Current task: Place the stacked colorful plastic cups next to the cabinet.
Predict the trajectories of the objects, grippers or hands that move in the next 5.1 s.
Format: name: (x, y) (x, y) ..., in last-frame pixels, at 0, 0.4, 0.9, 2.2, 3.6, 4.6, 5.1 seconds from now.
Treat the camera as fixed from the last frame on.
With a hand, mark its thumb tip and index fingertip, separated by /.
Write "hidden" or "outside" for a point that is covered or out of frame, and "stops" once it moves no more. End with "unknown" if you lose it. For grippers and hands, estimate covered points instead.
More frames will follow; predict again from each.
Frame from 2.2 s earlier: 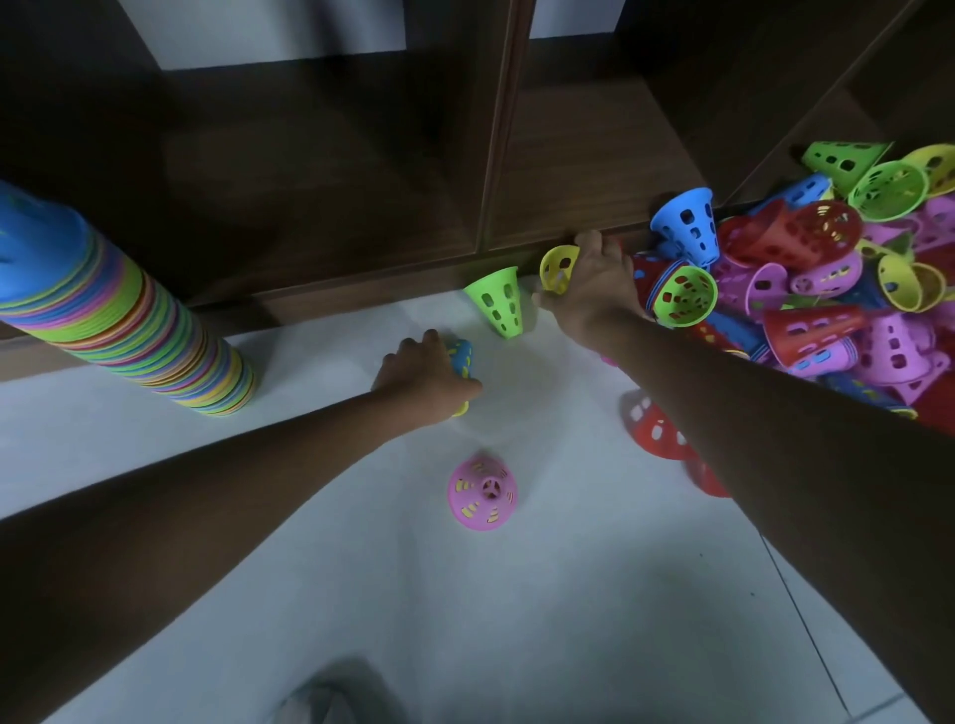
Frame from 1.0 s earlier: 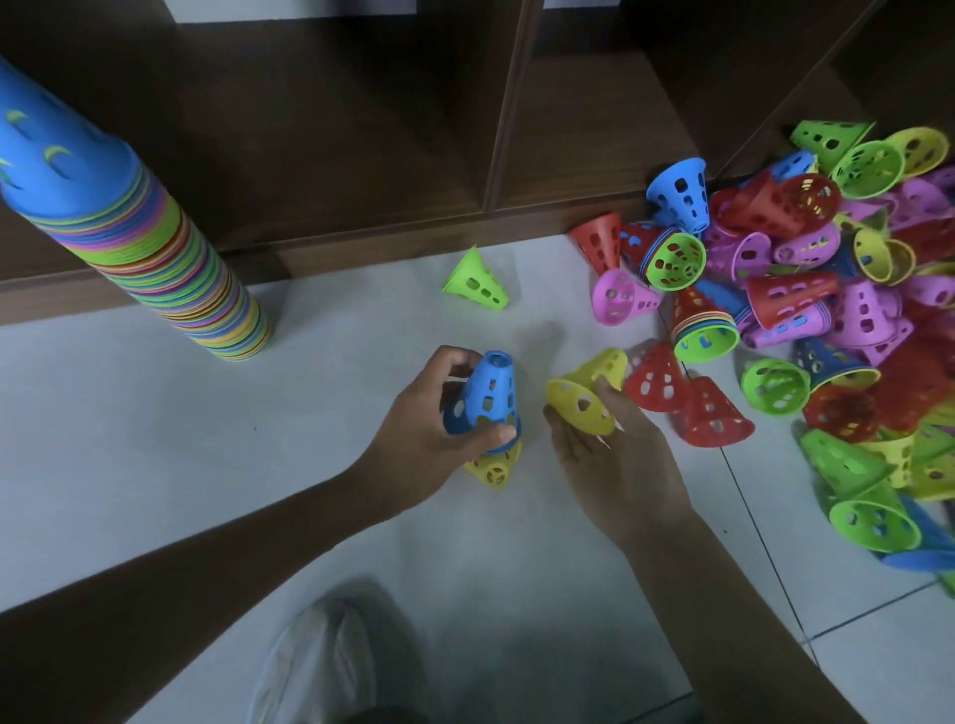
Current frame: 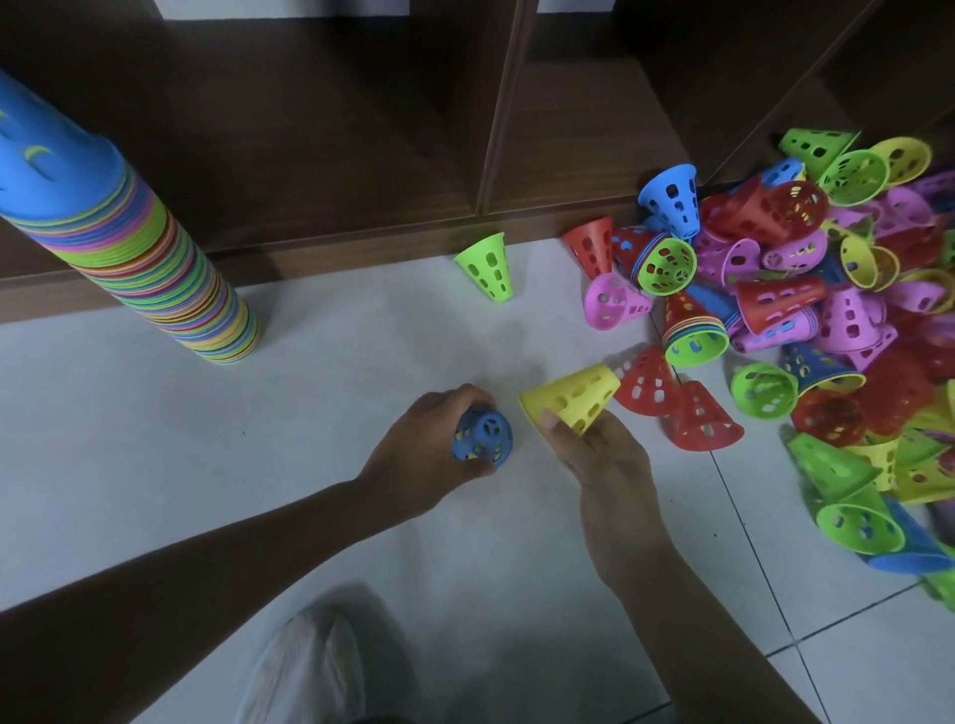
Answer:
blue cup with yellow cup nested inside: (482, 436) (460, 450) hidden hidden hidden hidden hidden
yellow perforated cup: (571, 399) (492, 423) (478, 447) (478, 447) hidden hidden hidden
green perforated cup: (486, 266) (486, 266) (486, 266) (489, 291) (489, 443) (478, 454) hidden
red perforated cup: (648, 384) (648, 384) (648, 384) (622, 371) hidden hidden hidden
red perforated cup: (700, 418) (700, 418) (700, 418) (700, 418) (668, 405) (586, 400) (482, 450)
left hand: (493, 466)/(493, 410) (416, 444)/(419, 418) (430, 426)/(430, 417) (444, 285)/(467, 271) (515, 480)/(500, 417) (449, 479)/(448, 399) (436, 420)/(436, 385)
right hand: (539, 415)/(550, 412) (472, 450)/(506, 404) (518, 484)/(533, 427) (599, 377)/(603, 382) (641, 408)/(655, 391) (537, 430)/(574, 399) (449, 486)/(498, 403)

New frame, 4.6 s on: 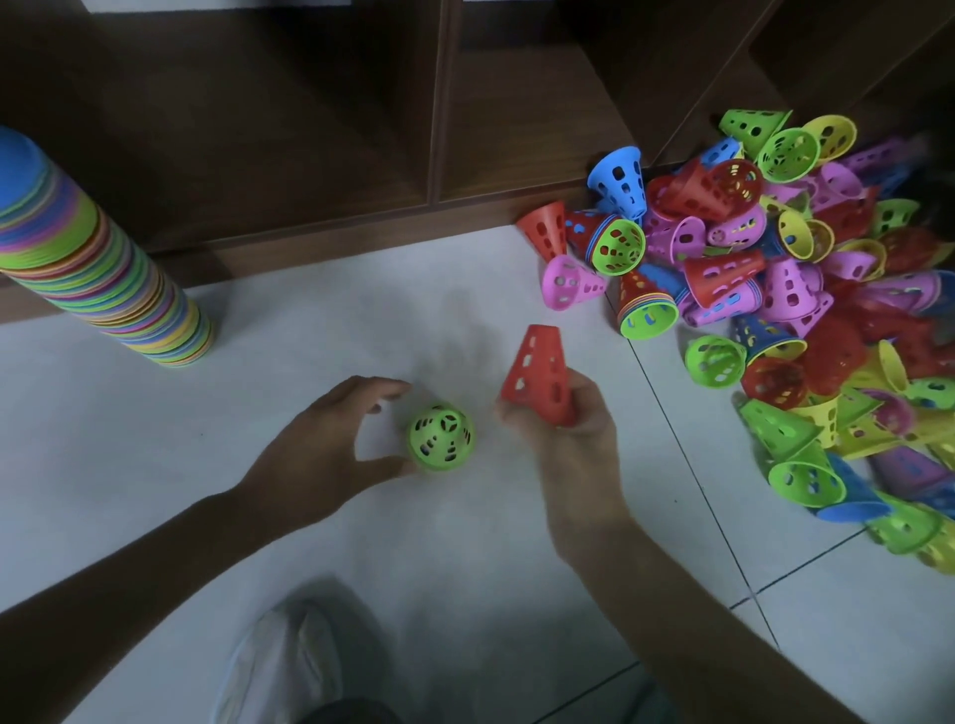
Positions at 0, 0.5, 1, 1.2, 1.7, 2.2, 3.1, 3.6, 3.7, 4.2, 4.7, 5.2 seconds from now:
red perforated cup: (539, 376) (443, 433) (443, 433) (443, 433) (443, 433) (443, 433) hidden hidden hidden hidden hidden hidden
short multicolored cup stack with red outer cup: (643, 305) (643, 305) (644, 298) (641, 297) (648, 324) (518, 311) (444, 428) (443, 437) stops
red cup with green cup nested inside: (615, 245) (615, 245) (615, 245) (615, 245) (615, 245) (615, 245) (615, 245) (615, 245) (615, 245) (615, 245) (626, 234) (632, 257)
pink perforated cup: (570, 282) (570, 282) (570, 282) (570, 282) (570, 282) (570, 282) (570, 282) (570, 282) (570, 282) (570, 282) (576, 282) (556, 317)
left hand: (412, 464)/(407, 385) (395, 406)/(393, 372) (428, 378)/(429, 348) (438, 380)/(439, 353) (441, 371)/(442, 352) (528, 349)/(521, 309) (446, 479)/(455, 390) (447, 465)/(451, 365) (449, 416)/(453, 359) (527, 312)/(523, 284) (577, 304)/(590, 250) (557, 327)/(565, 277)
right hand: (493, 408)/(529, 377) (410, 469)/(456, 386) (619, 313)/(672, 292) (617, 312)/(666, 295) (632, 334)/(667, 311) (538, 353)/(563, 295) (442, 468)/(469, 405) (517, 444)/(518, 392) (543, 409)/(544, 368) (613, 253)/(641, 230) (611, 253)/(616, 237) (603, 275)/(613, 278)

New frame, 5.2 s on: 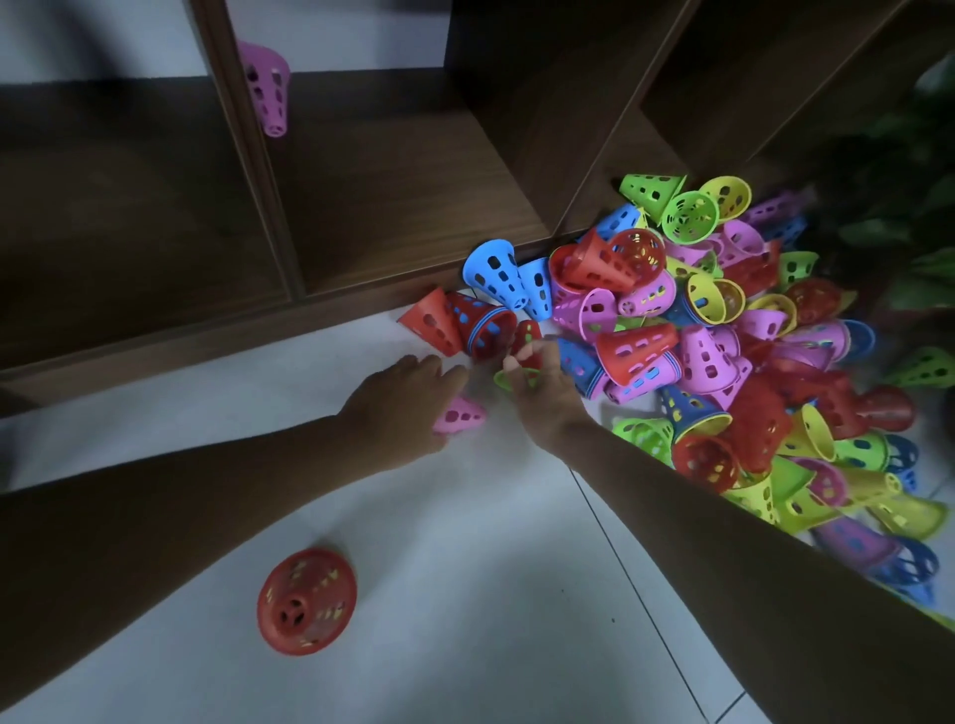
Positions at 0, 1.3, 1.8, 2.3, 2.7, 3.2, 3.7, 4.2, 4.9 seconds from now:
red cup with green cup nested inside: (521, 363) (449, 481) (373, 531) (385, 589) stops
pink perforated cup: (458, 415) (281, 599) (315, 595) hidden hidden hidden hidden hidden hidden
red perforated cup: (634, 351) (634, 351) (634, 351) (634, 351) (634, 351) (634, 351) (646, 350) (635, 351) (603, 358)
short cup stack with pink outer cup: (646, 378) (646, 378) (646, 378) (646, 378) (646, 378) (646, 378) (646, 378) (653, 369) (655, 406)
left hand: (458, 429)/(464, 369) (313, 661)/(289, 580) (328, 643)/(321, 567) (366, 678)/(364, 562) (415, 630)/(428, 533) (578, 527)/(555, 495) (642, 373)/(634, 333) (637, 383)/(622, 333) (612, 392)/(603, 337)
right hand: (508, 363)/(519, 364) (436, 479)/(437, 463) (313, 633)/(386, 533) (328, 666)/(402, 533) (491, 633)/(486, 541) (671, 502)/(668, 467) (683, 388)/(681, 364) (668, 383)/(676, 357) (688, 392)/(705, 411)

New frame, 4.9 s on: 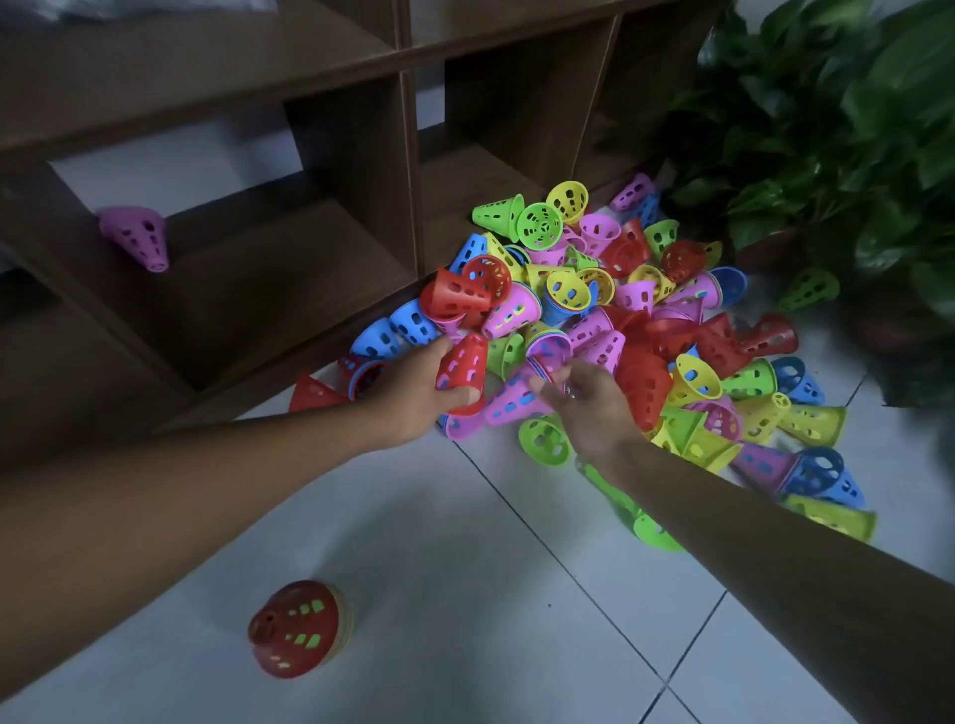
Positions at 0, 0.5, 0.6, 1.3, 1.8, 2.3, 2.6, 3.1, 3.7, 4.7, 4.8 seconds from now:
red perforated cup: (463, 370) (332, 451) (296, 480) (269, 642) (298, 635) (298, 635) hidden hidden hidden hidden hidden
short cup stack with pink outer cup: (519, 397) (451, 464) (447, 492) (453, 579) (446, 589) (347, 586) (312, 591) (332, 594) stops
left hand: (473, 397)/(460, 352) (367, 489)/(351, 412) (321, 505)/(309, 436) (297, 670)/(285, 596) (332, 683)/(311, 552) (190, 650)/(190, 591) (154, 671)/(158, 617) (93, 705)/(104, 655) (246, 353)/(225, 313) (224, 262)/(179, 262) (226, 264)/(182, 260)
right hand: (531, 377)/(549, 389) (464, 448)/(458, 445) (453, 471)/(434, 471) (439, 590)/(441, 530) (392, 632)/(422, 511) (316, 660)/(249, 550) (292, 656)/(236, 555) (370, 623)/(355, 517) (423, 458)/(410, 398) (381, 403)/(363, 363) (381, 401)/(364, 361)

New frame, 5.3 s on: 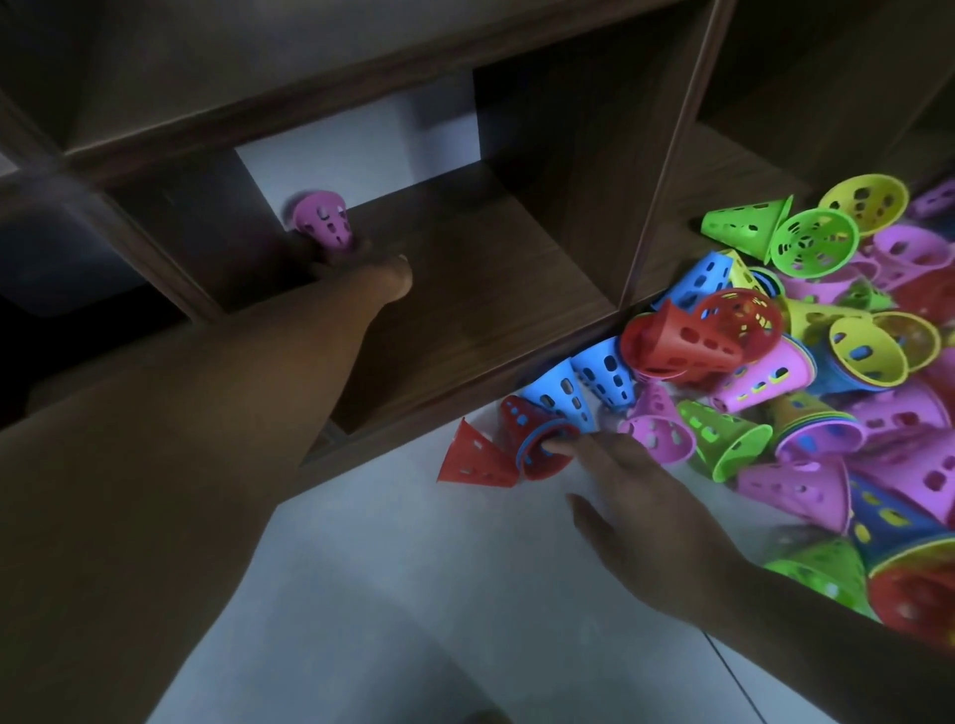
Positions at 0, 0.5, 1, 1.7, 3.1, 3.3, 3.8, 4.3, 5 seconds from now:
pink perforated cup: (322, 219) (354, 222) (462, 357) (509, 604) outside outside outside hidden hidden
blue cup with pink cup nested inside: hidden hidden hidden (735, 623) hidden hidden hidden outside outside
left hand: (393, 272)/(368, 253) (411, 270)/(383, 251) (479, 389)/(459, 348) (471, 604)/(502, 575) outside outside outside (369, 679)/(344, 657) (477, 512)/(482, 419)
right hand: (577, 510)/(555, 448) (586, 509)/(564, 448) (645, 562)/(623, 497) (639, 531)/(687, 477) outside unknown

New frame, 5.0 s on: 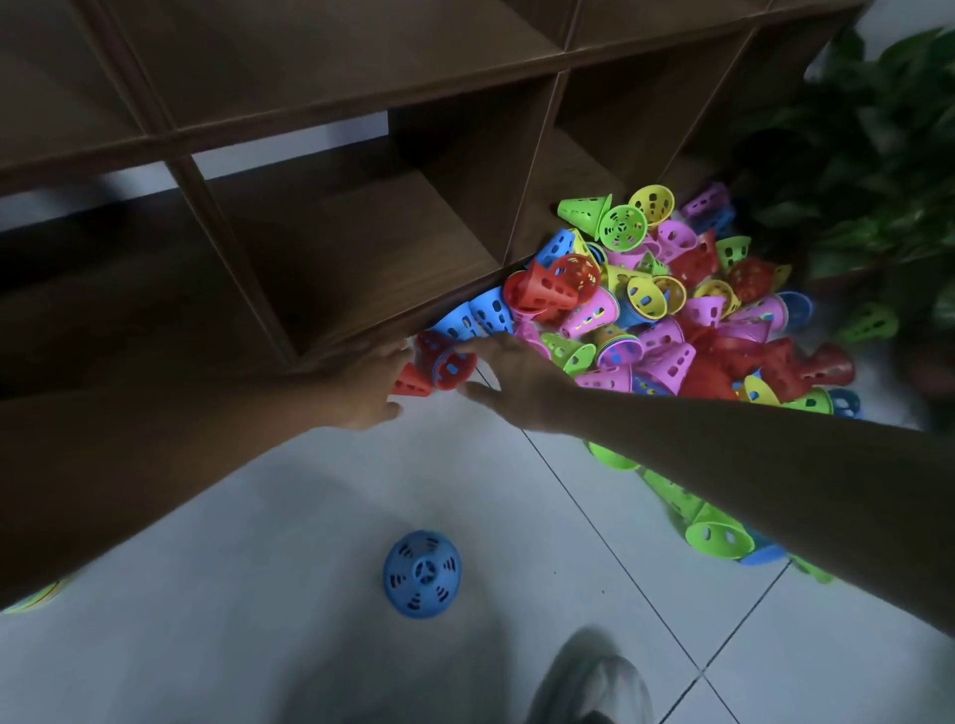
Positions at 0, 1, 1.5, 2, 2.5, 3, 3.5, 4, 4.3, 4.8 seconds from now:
red perforated cup: (410, 381) (391, 480) (422, 570) (408, 588) hidden hidden hidden hidden hidden hidden
nested red and blue cups: (445, 360) (465, 397) (488, 418) (445, 518) (423, 571) stops
blue perforated cup: (458, 322) (458, 322) (458, 322) (458, 322) (458, 322) (458, 322) (458, 322) (428, 341) (379, 414) (353, 444)
blue perforated cup: (491, 311) (491, 311) (491, 311) (491, 311) (491, 311) (491, 311) (473, 315) (460, 316) (419, 377) (449, 398)
left hand: (407, 406)/(407, 343) (404, 509)/(397, 470) (438, 615)/(439, 534) (366, 588)/(369, 527) (359, 560)/(364, 533) (366, 509)/(372, 500) (365, 479)/(370, 471) (355, 446)/(363, 425) (389, 453)/(382, 349) (370, 475)/(339, 421)
right hand: (459, 384)/(460, 341) (470, 434)/(494, 394) (461, 452)/(519, 422) (425, 599)/(459, 481) (426, 638)/(428, 510) (465, 407)/(480, 361) (447, 373)/(464, 326) (436, 366)/(450, 329) (399, 448)/(407, 404) (450, 449)/(436, 442)

